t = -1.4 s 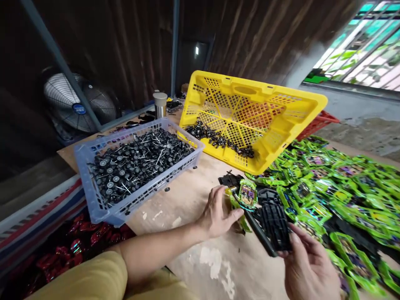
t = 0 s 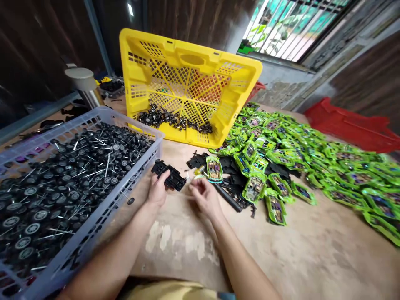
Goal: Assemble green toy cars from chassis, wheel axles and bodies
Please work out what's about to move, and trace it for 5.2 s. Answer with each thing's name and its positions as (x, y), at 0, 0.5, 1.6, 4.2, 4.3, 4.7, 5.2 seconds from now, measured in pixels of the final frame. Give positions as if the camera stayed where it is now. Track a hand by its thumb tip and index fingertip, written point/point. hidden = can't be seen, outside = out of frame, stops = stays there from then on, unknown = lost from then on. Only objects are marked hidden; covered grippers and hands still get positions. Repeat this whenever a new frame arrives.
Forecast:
black toy car chassis: (169, 176) (178, 185) (186, 203) hidden hidden (176, 208) (183, 215)
small wheeled gearbox axle: (191, 179) (208, 231) (203, 216) hidden hidden (175, 222) (182, 230)
metal axle with black wheels: hidden hidden hidden (95, 151) (143, 168) (179, 193) (186, 201)
left hand: (171, 170)/(170, 170) (184, 183)/(180, 183) (193, 204)/(188, 213) unknown
right hand: (191, 181)/(191, 181) (208, 225)/(206, 211) (203, 220)/(203, 216) (101, 160)/(103, 158) (146, 175)/(145, 168) (185, 199)/(183, 191) (194, 203)/(192, 198)

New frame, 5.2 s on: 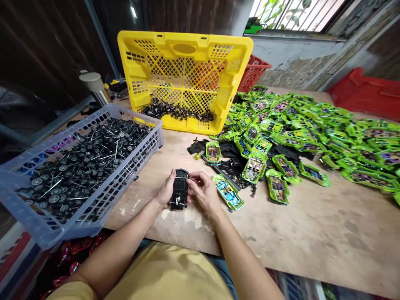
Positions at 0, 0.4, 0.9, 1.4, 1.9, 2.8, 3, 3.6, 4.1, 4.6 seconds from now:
black toy car chassis: (179, 189) (183, 187) (188, 186) (194, 189) (200, 185) (200, 185) (202, 186) (201, 181) (205, 179) (211, 185)
green toy car body: (227, 192) (223, 185) (215, 198) (203, 194) (204, 195) (206, 196) (206, 196) (204, 195) (204, 195) (207, 199)
small wheeled gearbox axle: (177, 201) (183, 200) (192, 196) hidden hidden hidden hidden hidden hidden hidden
metal axle with black wheels: (181, 178) (184, 176) (189, 175) hidden hidden hidden hidden hidden hidden hidden
left hand: (174, 168)/(189, 186) (176, 165)/(193, 173) (184, 170)/(192, 169) (191, 175)/(199, 170) (196, 182)/(201, 169) (195, 177)/(201, 170) (198, 178)/(202, 171) (201, 179)/(207, 174) (201, 184)/(204, 184) (210, 191)/(212, 186)
right hand: (188, 179)/(188, 176) (220, 190)/(221, 182) (211, 200)/(214, 187) (202, 193)/(204, 176) (206, 194)/(207, 177) (214, 192)/(210, 177) (212, 193)/(209, 178) (209, 195)/(209, 177) (207, 188)/(210, 176) (213, 193)/(214, 187)

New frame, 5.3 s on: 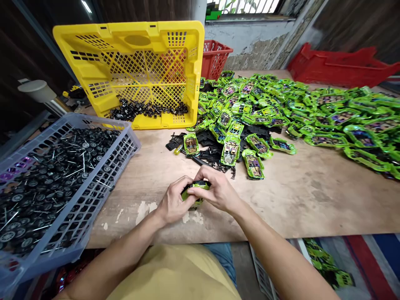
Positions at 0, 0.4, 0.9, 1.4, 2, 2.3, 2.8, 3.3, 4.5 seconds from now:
black toy car chassis: (196, 185) (196, 183) (199, 191) (203, 199) (202, 205) (200, 208) (200, 184) (207, 188) (203, 190)
green toy car body: (193, 193) (196, 194) (196, 193) (203, 193) (200, 199) (199, 203) (198, 192) (206, 192) (203, 195)
left hand: (196, 192)/(198, 190) (201, 190)/(201, 187) (201, 191)/(202, 187) (206, 191)/(207, 186) (200, 188)/(205, 191) (203, 202)/(207, 196) (201, 192)/(199, 190) (204, 196)/(205, 193) (199, 194)/(200, 192)
right hand: (189, 190)/(195, 185) (202, 167)/(205, 181) (193, 168)/(198, 180) (216, 174)/(205, 172) (218, 205)/(204, 168) (214, 217)/(201, 175) (207, 191)/(210, 187) (202, 195)/(205, 189) (219, 185)/(216, 186)

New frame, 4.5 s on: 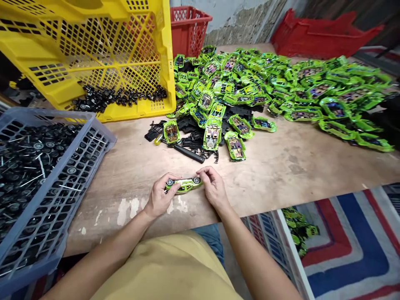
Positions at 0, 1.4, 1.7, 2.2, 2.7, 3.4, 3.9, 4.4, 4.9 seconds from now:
black toy car chassis: (184, 180) (187, 179) (186, 181) (176, 185) (174, 184) (172, 185) (165, 184) (164, 187) (164, 188)
green toy car body: (184, 185) (187, 184) (186, 186) (176, 190) (174, 189) (173, 189) (164, 179) (165, 183) (164, 183)
left hand: (180, 184)/(181, 182) (191, 187)/(192, 182) (190, 192)/(188, 181) (176, 191)/(176, 185) (170, 188)/(172, 187) (168, 188)/(170, 185) (161, 185)/(164, 179) (162, 190)/(166, 182) (163, 191)/(161, 176)
right hand: (199, 173)/(197, 174) (207, 152)/(194, 160) (201, 158)/(191, 164) (180, 189)/(180, 183) (180, 188)/(180, 183) (175, 187)/(175, 184) (174, 185)/(168, 173) (172, 187)/(167, 180) (173, 186)/(169, 181)

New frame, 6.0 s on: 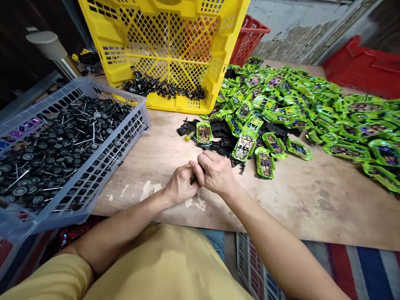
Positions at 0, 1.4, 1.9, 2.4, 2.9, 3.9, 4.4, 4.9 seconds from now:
black toy car chassis: hidden (203, 181) (204, 173) (193, 177) (193, 179) (187, 179) (190, 178) (186, 178)
green toy car body: (194, 178) (203, 176) (208, 170) (193, 182) (193, 183) (188, 184) stops
small black-handled hammer: (201, 147) (201, 147) (201, 147) (201, 147) (201, 147) (201, 147) (205, 152) (208, 190)
left hand: (201, 180)/(198, 182) (199, 184)/(206, 172) (194, 172)/(191, 159) (192, 179)/(192, 173) (188, 184)/(190, 180) (189, 186)/(190, 174) (187, 187)/(184, 181) (186, 186)/(184, 180)
right hand: (189, 164)/(199, 169) (205, 184)/(206, 173) (205, 179)/(208, 173) (196, 178)/(195, 176) (196, 180)/(195, 178) (195, 172)/(193, 171) (209, 155)/(211, 154) (221, 204)/(215, 185)

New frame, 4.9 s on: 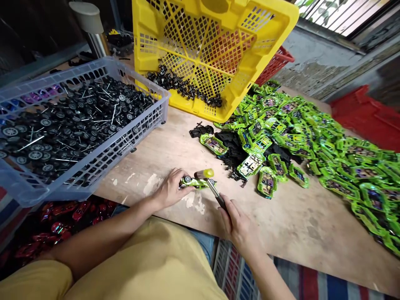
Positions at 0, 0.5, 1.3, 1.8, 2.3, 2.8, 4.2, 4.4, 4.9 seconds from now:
black toy car chassis: (194, 179) (195, 179) (201, 179) (202, 177) (209, 183) (205, 180) (205, 181) stops
green toy car body: (195, 183) (195, 182) (201, 183) (202, 184) (208, 187) stops
small black-handled hammer: (216, 195) (218, 201) (241, 198) stops
left hand: (193, 187)/(191, 180) (193, 187)/(192, 181) (200, 182)/(203, 181) (199, 184)/(202, 176) (205, 190)/(208, 184) (203, 189)/(206, 181) (204, 190)/(205, 177) (207, 195)/(208, 183) (206, 193)/(205, 185)
right hand: (225, 211)/(223, 192) (226, 214)/(225, 197) (205, 187)/(205, 181) (210, 189)/(214, 183) (209, 190)/(211, 184) (206, 190)/(212, 184) (205, 187)/(208, 181) (208, 192)/(212, 185) (201, 195)/(208, 180)

